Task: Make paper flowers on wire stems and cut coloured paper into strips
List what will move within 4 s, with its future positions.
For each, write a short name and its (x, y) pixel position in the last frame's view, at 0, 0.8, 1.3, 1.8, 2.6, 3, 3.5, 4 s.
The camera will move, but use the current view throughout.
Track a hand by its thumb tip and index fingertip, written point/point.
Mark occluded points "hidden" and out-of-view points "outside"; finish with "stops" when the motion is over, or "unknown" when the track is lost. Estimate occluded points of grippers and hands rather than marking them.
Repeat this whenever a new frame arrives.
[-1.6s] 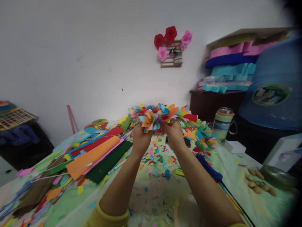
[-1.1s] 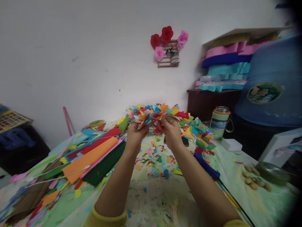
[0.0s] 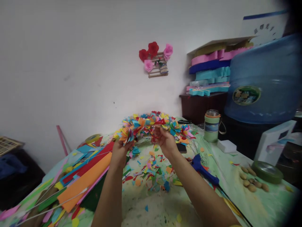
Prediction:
multicoloured paper flower branch on wire stem: (149, 125) (153, 131) (148, 139) (147, 143) (147, 140) (149, 139) (145, 135) (147, 135)
scissors with yellow and red handles: (177, 180) (177, 180) (177, 180) (177, 180) (172, 164) (174, 164) (173, 161) (154, 173)
blue hot glue gun: (203, 170) (203, 170) (203, 170) (194, 165) (192, 169) stops
left hand: (136, 140)/(132, 137) (143, 147)/(141, 148) (141, 158)/(140, 159) (138, 158)/(138, 159) (135, 160)/(135, 159) (134, 159)/(134, 159) (131, 157)/(131, 158) (131, 157)/(130, 157)
right hand: (159, 127)/(157, 129) (160, 131)/(161, 133) (152, 143)/(152, 147) (199, 169)/(200, 164) (181, 166)/(182, 162) (181, 167)/(181, 162) (177, 162)/(176, 152) (154, 171)/(154, 169)

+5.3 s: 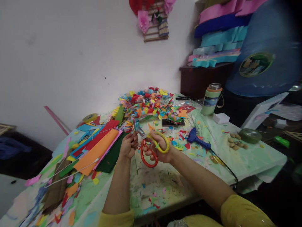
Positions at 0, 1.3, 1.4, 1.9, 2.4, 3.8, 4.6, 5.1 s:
multicoloured paper flower branch on wire stem: (150, 112) (152, 113) (151, 112) (149, 114) (150, 115) (147, 119) (139, 114) (147, 114)
scissors with yellow and red handles: (152, 146) (157, 142) (158, 141) (168, 145) stops
right hand: (150, 128)/(143, 141) (151, 130)/(151, 141) (151, 137)/(155, 143) unknown

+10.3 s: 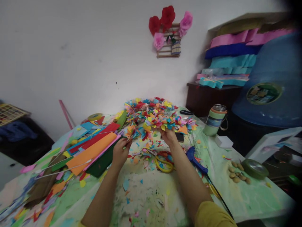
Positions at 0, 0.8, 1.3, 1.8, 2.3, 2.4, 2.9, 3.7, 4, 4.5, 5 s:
multicoloured paper flower branch on wire stem: (159, 123) (158, 124) (153, 124) (144, 123) (144, 126) (146, 126) (143, 126) (159, 118) (162, 118) (164, 119) (165, 119)
left hand: (131, 142)/(132, 142) (131, 142)/(133, 141) (134, 144)/(132, 141) (126, 143)/(125, 146) unknown
right hand: (161, 127)/(165, 124) (161, 127)/(165, 122) (158, 126)/(161, 124) (151, 126)/(150, 126) (140, 132)/(142, 133) (140, 132)/(142, 132) (142, 133)/(142, 132) (169, 120)/(172, 119) (172, 121)/(176, 120) (169, 122)/(172, 121) (171, 120)/(171, 123)

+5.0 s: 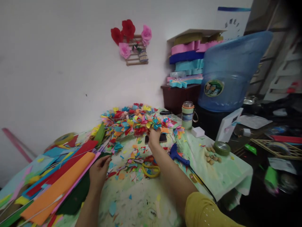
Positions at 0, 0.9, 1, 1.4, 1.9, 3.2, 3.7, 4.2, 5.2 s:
multicoloured paper flower branch on wire stem: (144, 124) (143, 124) (143, 123) (141, 126) (139, 135) (134, 129) (120, 131) (113, 135) (128, 135)
left hand: (111, 158)/(110, 156) (105, 159)/(105, 157) (103, 160)/(104, 158) (105, 158)/(107, 154) (109, 161)/(113, 158) (108, 162)/(109, 158) (76, 175)/(79, 171) (46, 195)/(48, 192) (123, 174)/(125, 170)
right hand: (149, 124)/(150, 127) (146, 123)/(150, 128) (145, 124)/(149, 128) (145, 126)/(147, 125) (148, 125)/(149, 128) (141, 131)/(143, 126) (116, 133)/(116, 133) (75, 151)/(79, 149) (129, 180)/(126, 180)

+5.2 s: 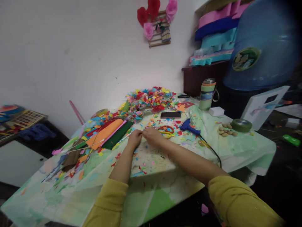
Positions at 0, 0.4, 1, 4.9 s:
scissors with yellow and red handles: (165, 131) (162, 133) (159, 133) (178, 132)
right hand: (147, 137)/(145, 137) (161, 133)/(162, 129) (161, 135)/(161, 127) unknown

